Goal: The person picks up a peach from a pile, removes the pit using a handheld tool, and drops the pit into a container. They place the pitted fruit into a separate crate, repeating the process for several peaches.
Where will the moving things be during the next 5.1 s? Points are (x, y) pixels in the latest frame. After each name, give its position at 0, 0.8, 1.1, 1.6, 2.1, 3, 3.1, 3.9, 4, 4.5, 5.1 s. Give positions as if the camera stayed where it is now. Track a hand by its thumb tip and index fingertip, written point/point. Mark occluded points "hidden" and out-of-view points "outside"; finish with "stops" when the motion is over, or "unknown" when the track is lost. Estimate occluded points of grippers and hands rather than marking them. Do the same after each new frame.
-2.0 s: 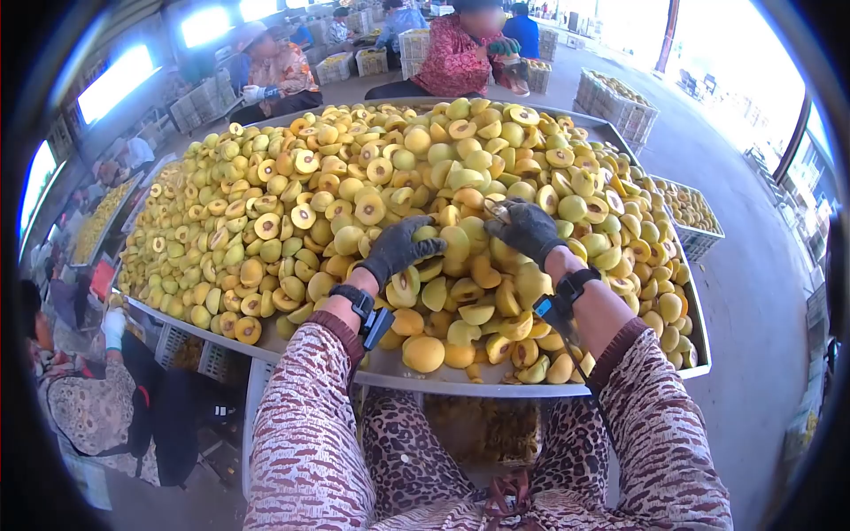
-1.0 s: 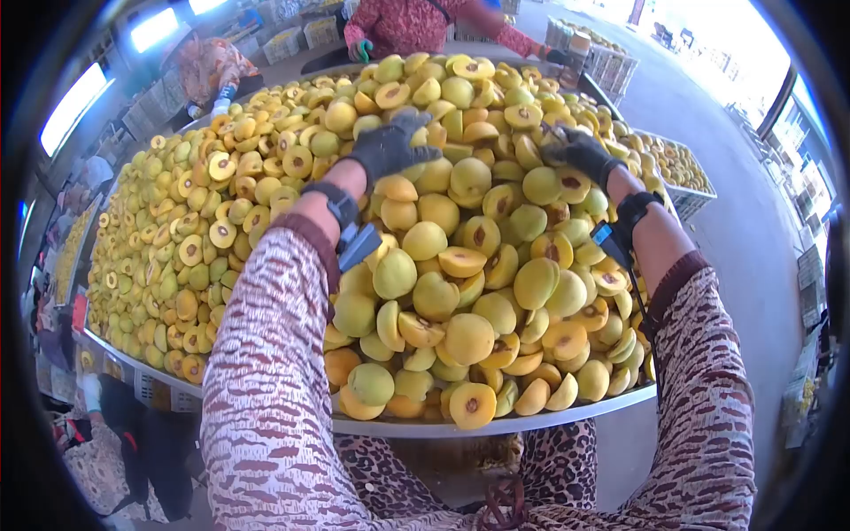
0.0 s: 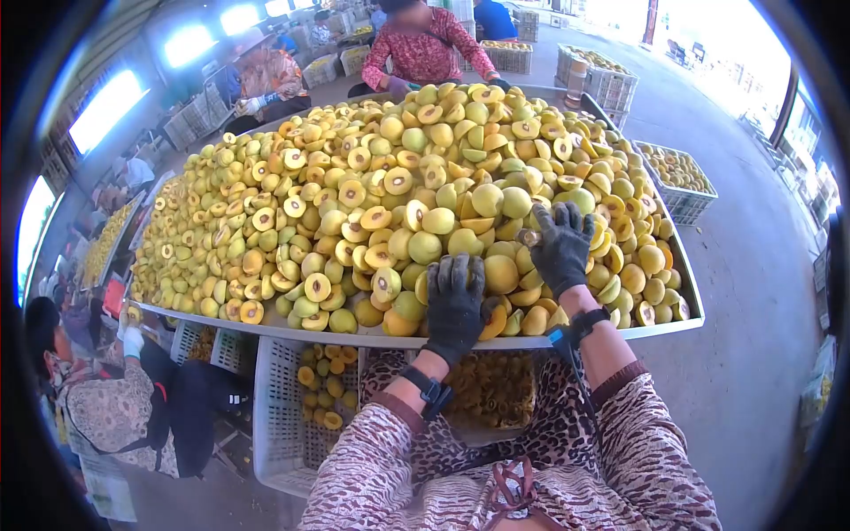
metal pitting tool: (529, 238) (531, 236) (538, 237) (479, 393) (480, 382) (479, 379) (476, 378) (452, 446) (453, 446) (496, 385) (509, 346)
yellow peach half: hidden (476, 182) (441, 285) (462, 380) (463, 375) (482, 366) (479, 365) (440, 415) (369, 399) hidden hidden
yellow peach half: hidden (456, 314) (456, 314) (456, 314) (456, 314) (456, 314) (456, 314) (456, 314) (456, 314) (457, 314) (484, 370)
left hand: (496, 297)/(479, 260) (494, 195)/(480, 179) (416, 282)/(432, 267) (426, 370)/(450, 350) (428, 370)/(455, 346) (444, 341)/(476, 346) (441, 337)/(474, 345) (385, 379)/(421, 397) (328, 378)/(359, 382) (457, 315)/(435, 291) (475, 364)/(486, 346)
right hand: (529, 232)/(538, 205) (531, 233)/(540, 208) (535, 239)/(542, 217) (478, 411)/(486, 407) (471, 399)/(480, 396) (479, 396)/(486, 382) (473, 395)/(480, 384) (464, 464)/(453, 447) (463, 463)/(462, 448) (492, 400)/(489, 412) (496, 357)/(486, 362)

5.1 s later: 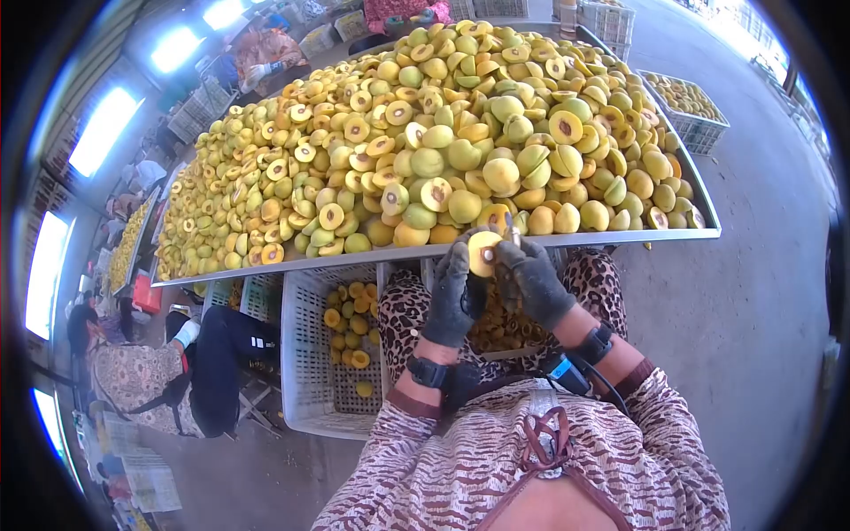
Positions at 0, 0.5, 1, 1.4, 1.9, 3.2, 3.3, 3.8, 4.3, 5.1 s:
metal pitting tool: (511, 236) (491, 275) (478, 278) (480, 283) (472, 290) (490, 256) (478, 255) (481, 244) (478, 264) (481, 284)
yellow peach half: (485, 254) (476, 267) (463, 265) (471, 267) (468, 268) hidden hidden hidden hidden hidden
yellow peach half: (437, 194) (437, 194) (437, 194) (437, 194) (437, 194) (422, 185) (424, 208) (462, 238) (465, 251) (476, 264)
left hand: (476, 249)/(487, 236) (433, 251)/(469, 245) (420, 245)/(456, 243) (431, 244)/(466, 247) (430, 242)/(461, 249) (423, 190)/(417, 173) (426, 215)/(426, 193) (434, 235)/(454, 216) (422, 234)/(454, 228) (444, 239)/(474, 249)
right hand: (500, 248)/(491, 255) (489, 288)/(502, 288) (475, 293)/(490, 285) (479, 296)/(489, 285) (470, 299)/(463, 302) (487, 271)/(485, 264) (478, 269)/(477, 255) (481, 258)/(486, 256) (475, 279)/(485, 272) (476, 298)/(470, 301)

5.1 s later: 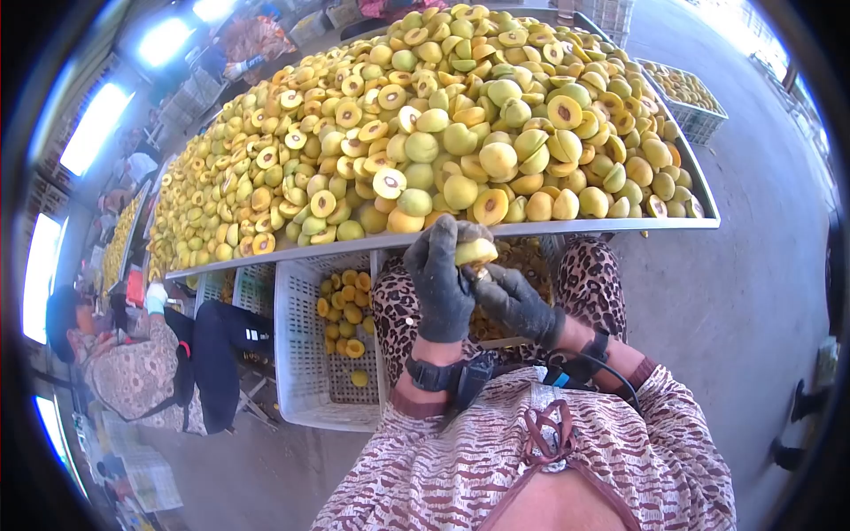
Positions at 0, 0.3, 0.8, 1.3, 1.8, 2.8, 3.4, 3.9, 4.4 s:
metal pitting tool: (479, 272) (453, 316) (490, 268) (492, 255) (482, 247) (477, 264) (452, 322) (500, 271) (523, 233)
yellow peach half: (474, 252) (437, 292) hidden hidden hidden hidden hidden hidden hidden
yellow peach half: (460, 191) (460, 191) (460, 191) (434, 215) (463, 243) (465, 245) (433, 289) hidden hidden
yellow peach half: (490, 207) (490, 207) (490, 207) (490, 207) (490, 207) (490, 207) (490, 207) (490, 207) (505, 216)
left hand: (441, 226)/(472, 237) (386, 246)/(425, 269) (437, 212)/(426, 193) (419, 217)/(426, 192) (436, 233)/(458, 216) (425, 224)/(456, 226) (382, 246)/(419, 264) (442, 214)/(433, 201) (505, 211)/(490, 196)
right hand: (474, 287)/(467, 289) (448, 332)/(440, 317) (488, 282)/(494, 292) (486, 280)/(482, 286) (476, 263)/(482, 263) (469, 274)/(475, 279) (458, 338)/(458, 330) (494, 285)/(490, 294) (519, 247)/(512, 242)

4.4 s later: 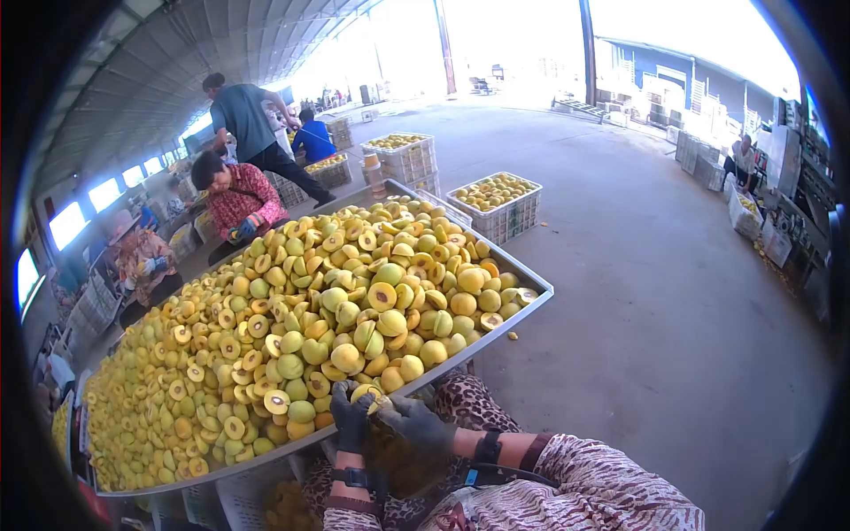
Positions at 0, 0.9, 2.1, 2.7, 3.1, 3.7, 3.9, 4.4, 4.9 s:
metal pitting tool: (380, 405) (367, 429) (388, 452) (395, 425) (374, 405) (372, 410) (373, 408) (382, 424) (388, 438)
yellow peach half: (367, 397) (350, 422) hidden hidden hidden hidden hidden hidden hidden
yellow peach half: hidden hidden hidden (349, 352) (343, 390) (353, 405) (354, 404) (359, 426) (379, 445)
left hand: (366, 394)/(351, 387) (320, 420)/(341, 408) (283, 433)/(275, 423) (356, 357)/(335, 341) (323, 396)/(332, 375) (328, 408)/(339, 384) (335, 413)/(342, 388) (323, 419)/(357, 406) (369, 435)/(367, 420)
right hand: (380, 416)/(377, 414) (364, 436)/(365, 427) (399, 459)/(405, 460) (399, 435)/(408, 429) (380, 421)/(377, 419) (369, 422)/(372, 424) (372, 418)/(372, 422) (387, 435)/(394, 435) (395, 448)/(405, 446)

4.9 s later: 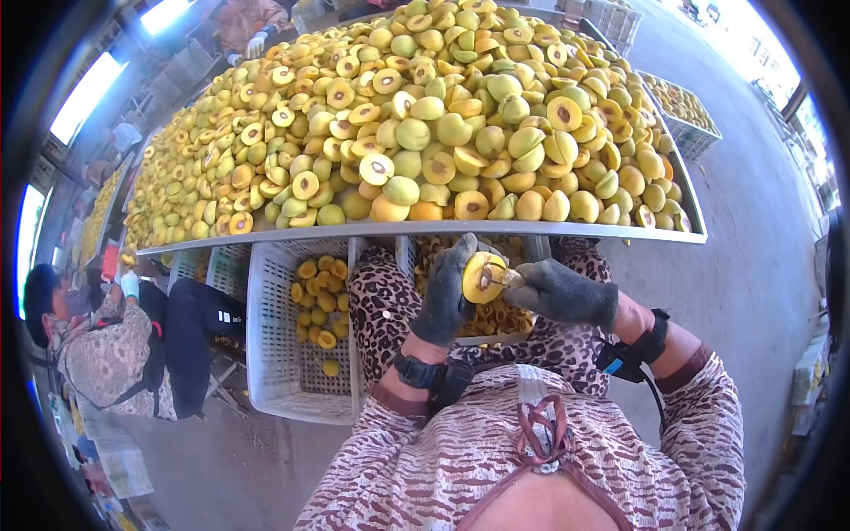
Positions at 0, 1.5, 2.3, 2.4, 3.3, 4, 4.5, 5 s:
metal pitting tool: (507, 277) (445, 318) (493, 265) (478, 252) (476, 257) (469, 259) (468, 285) (476, 292)
yellow peach half: (483, 277) (412, 270) hidden hidden hidden hidden hidden hidden
greenish-yellow peach half: (401, 190) (401, 190) (388, 175) (396, 186) (451, 246) (458, 240) (467, 258) (326, 274)
left hand: (481, 261)/(485, 239) (354, 230)/(404, 243) (401, 179)/(394, 167) (392, 183)/(399, 178) (410, 222)/(446, 219) (422, 216)/(455, 219) (433, 213)/(463, 241) (305, 242)/(315, 241)
right hand: (510, 296)/(518, 298) (448, 344)/(435, 322) (486, 284)/(490, 293) (474, 271)/(477, 277) (478, 281)/(475, 267) (453, 278)/(450, 267) (452, 313)/(432, 280) (471, 300)/(478, 304)

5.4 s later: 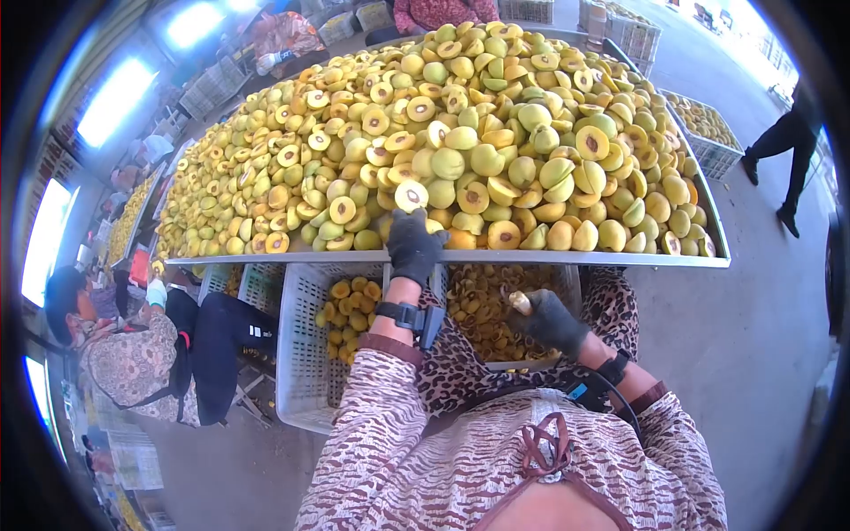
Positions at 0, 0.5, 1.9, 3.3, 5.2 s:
metal pitting tool: (518, 301) (495, 284) (507, 277) (514, 298) (509, 288)
orange-yellow peach half: (432, 228) (458, 252) (486, 262) hidden hidden
left hand: (444, 236)/(417, 216) (420, 234)/(460, 234) (487, 258)/(487, 240) (417, 231)/(399, 234) (508, 267)/(501, 243)
right hand: (511, 316)/(518, 319) (491, 300)/(491, 294) (493, 301)/(493, 302) (510, 316)/(516, 317) (493, 294)/(492, 290)

